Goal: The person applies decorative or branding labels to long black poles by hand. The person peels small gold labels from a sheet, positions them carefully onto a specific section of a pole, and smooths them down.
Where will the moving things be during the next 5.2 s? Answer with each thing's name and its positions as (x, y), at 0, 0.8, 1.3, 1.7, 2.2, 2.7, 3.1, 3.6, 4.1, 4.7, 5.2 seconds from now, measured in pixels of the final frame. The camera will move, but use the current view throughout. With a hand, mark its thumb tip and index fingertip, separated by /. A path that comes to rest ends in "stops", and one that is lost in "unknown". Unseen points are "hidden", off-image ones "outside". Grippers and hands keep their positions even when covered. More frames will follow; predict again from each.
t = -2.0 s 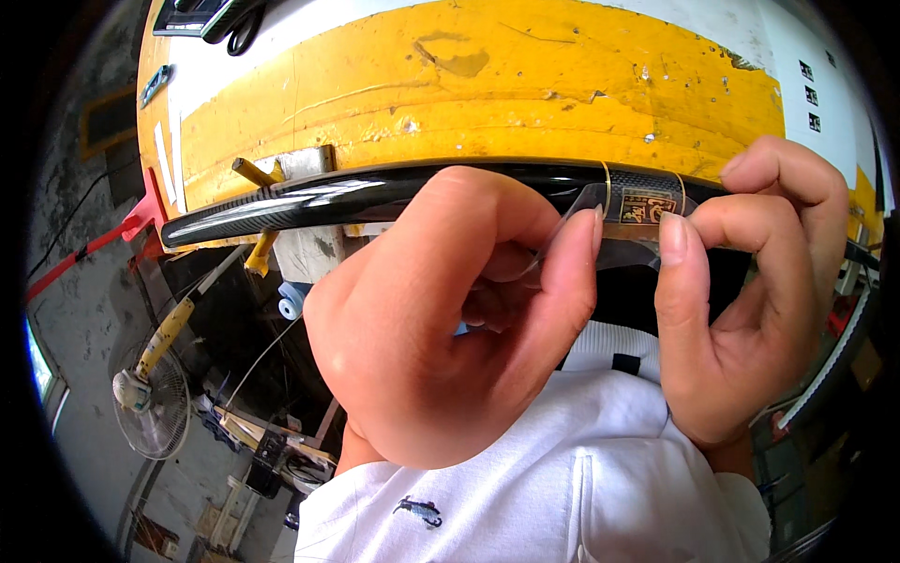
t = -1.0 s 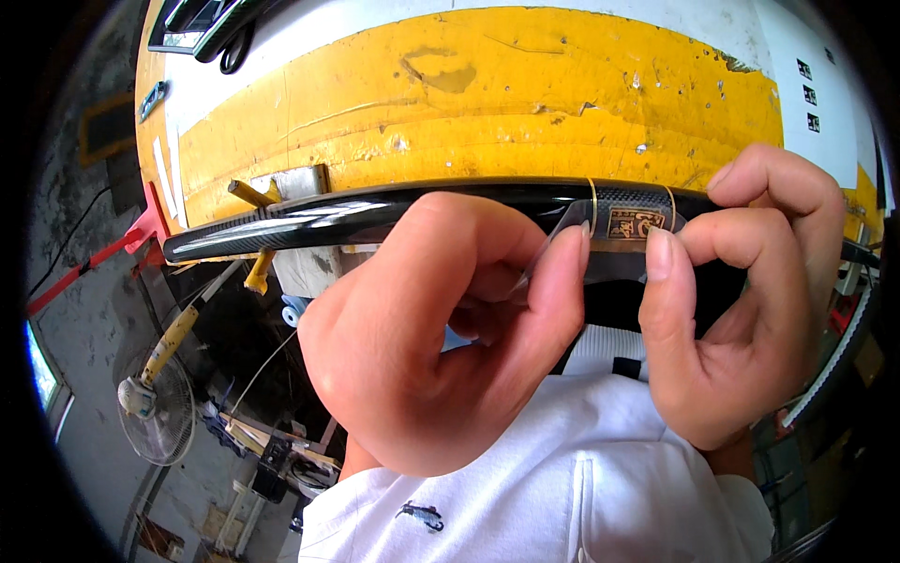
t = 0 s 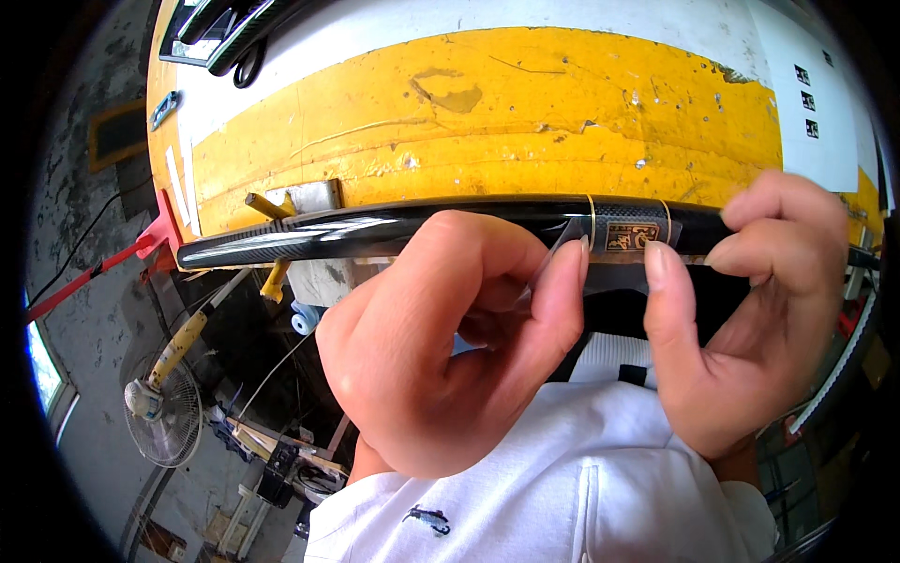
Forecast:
long black pole: (695, 228) (695, 228) (695, 228) (776, 287) hidden hidden hidden (875, 338) hidden (855, 356) (806, 379)
gold label on clear film: (630, 236) (622, 222) (621, 221) (688, 254) (815, 429) (825, 432) (825, 403) (822, 368) (826, 408) (814, 379) (817, 376)
left hand: (552, 262)/(528, 278) (556, 252)/(531, 267) (553, 236)/(519, 260) (617, 363)/(494, 177) (709, 469)/(731, 415) (733, 470)/(753, 430) (736, 424)/(746, 392) (746, 442)/(760, 404) (734, 455)/(745, 414) (750, 434)/(773, 394) (759, 421)/(814, 390)
right hand: (679, 282)/(686, 274) (663, 311)/(657, 218) (702, 277)/(710, 190) (807, 275)/(830, 240) unknown

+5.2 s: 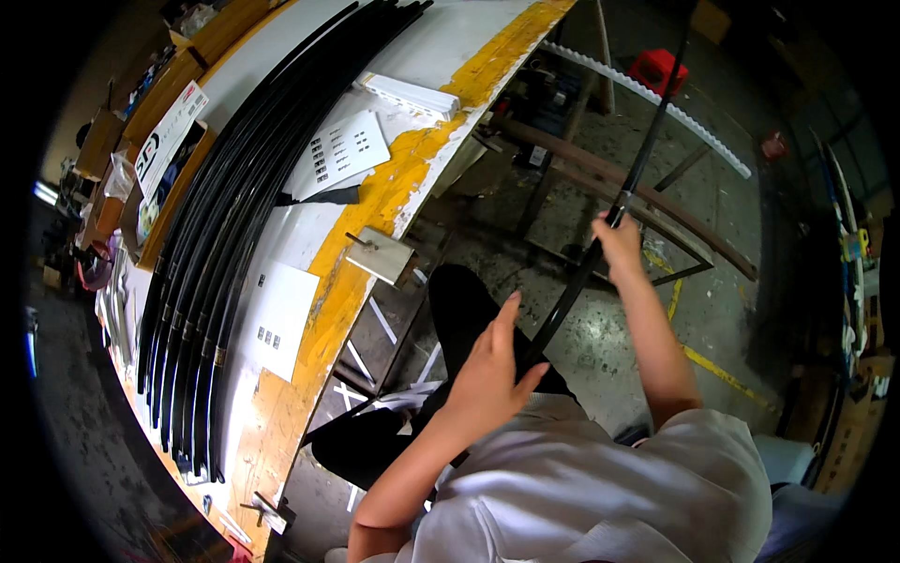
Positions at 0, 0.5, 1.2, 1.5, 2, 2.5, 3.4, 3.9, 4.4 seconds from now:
long black pole: (607, 232) (640, 204) (646, 186) stops
long black pole: (239, 274) (239, 274) (251, 283) (247, 312) (308, 329) (304, 399) (291, 412) (272, 407) (272, 407)
left hand: (539, 365)/(512, 295) (384, 408)/(373, 391) (226, 380)/(210, 373) (221, 403)/(203, 399) (293, 460)/(268, 442) (274, 475)/(247, 457) (280, 473)/(256, 454) (275, 378)/(272, 353) (284, 370)/(281, 347)
right hand: (595, 218)/(602, 217) (637, 188)/(655, 189) (355, 222)/(336, 224) (312, 238)/(271, 229) (289, 239)/(245, 240) (332, 313)/(299, 325) (297, 324)/(280, 312) (282, 319)/(269, 309) (287, 322)/(276, 310)

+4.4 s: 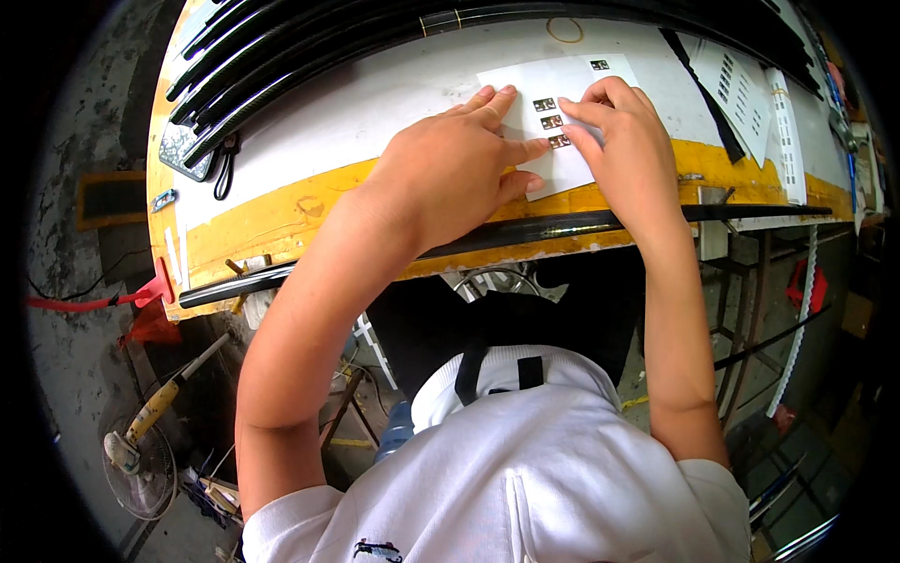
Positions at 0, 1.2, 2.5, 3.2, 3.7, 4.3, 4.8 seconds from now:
gold label on clear film: (558, 141) (561, 123) (492, 349) (403, 255) (412, 254) stops
left hand: (527, 175)/(545, 145) (488, 143)/(506, 124) (450, 362)/(440, 366) (359, 268)/(349, 283) (369, 267)/(351, 286) stops
right hand: (571, 128)/(572, 102) (582, 101)/(565, 103) (506, 355)/(517, 346) (434, 252)/(439, 252) (444, 253)/(442, 254) stops

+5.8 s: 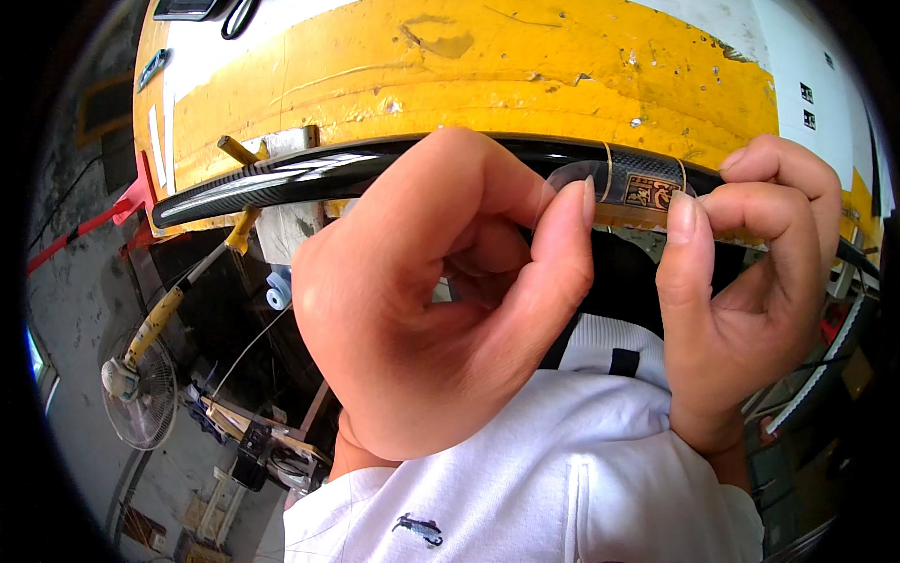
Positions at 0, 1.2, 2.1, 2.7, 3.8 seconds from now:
long black pole: (702, 183) (702, 183) (702, 183) (851, 343) (854, 404)
gold label on clear film: (651, 193) (647, 190) (639, 182) (801, 374) (801, 413)
left hand: (579, 194)/(531, 226) (582, 189)/(532, 216) (571, 176)/(522, 215) (698, 435)/(727, 380) (709, 452)/(731, 414)
right hand: (687, 212)/(705, 221) (705, 282)/(712, 221) (720, 245)/(742, 169) unknown

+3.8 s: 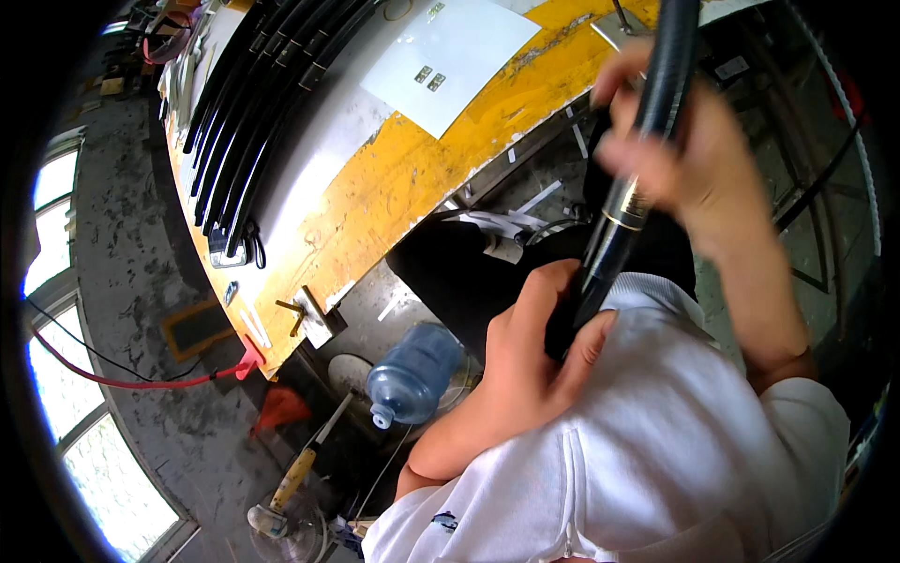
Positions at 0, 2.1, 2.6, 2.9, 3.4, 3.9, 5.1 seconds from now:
long black pole: (661, 106) (816, 128) stops
long black pole: hidden (339, 0) (339, 0) outside (321, 14) (394, 191) (404, 175)
left hand: (603, 320)/(578, 275) (301, 134)/(282, 112) (309, 117)/(289, 104) (284, 89)/(261, 78) (254, 118)/(231, 111) (331, 275)/(294, 253) (363, 256)/(334, 217)
right hand: (604, 163)/(603, 99) (745, 34)/(741, 21) outside outside outside (597, 45)/(558, 24) (513, 43)/(494, 25)

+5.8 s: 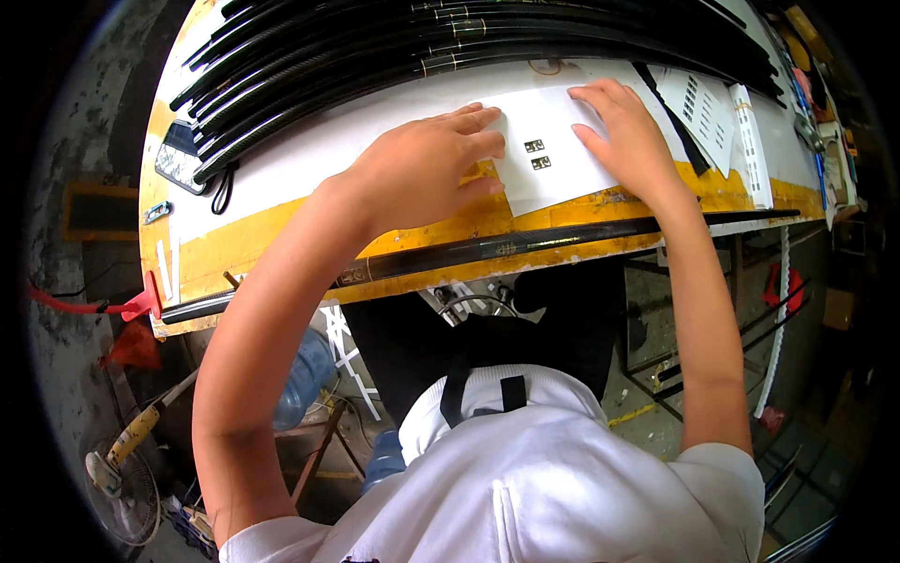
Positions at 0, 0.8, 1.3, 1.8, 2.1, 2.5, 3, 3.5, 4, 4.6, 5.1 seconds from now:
gold label on clear film: (534, 146) (534, 146) (534, 146) (534, 146) (535, 147) (570, 159) (558, 378) (509, 489) (495, 439) (430, 353) (346, 281)
left hand: (489, 180)/(494, 152) (492, 196)/(530, 181) (489, 200)/(529, 180) (487, 200)/(527, 178) (484, 199)/(527, 177) (438, 151)/(490, 159) (540, 357)/(526, 343) (513, 457)/(503, 432) (465, 430)/(471, 429) (409, 362)/(398, 372) (326, 287)/(323, 306)
right hand: (585, 123)/(584, 90) (559, 169)/(553, 140) (559, 162)/(556, 139) (549, 137)/(558, 132) (550, 136)/(553, 139) (594, 137)/(570, 143) (610, 344)/(602, 335) (542, 461)/(552, 445) (521, 416)/(525, 389) (468, 342)/(481, 340) (400, 274)/(404, 271)

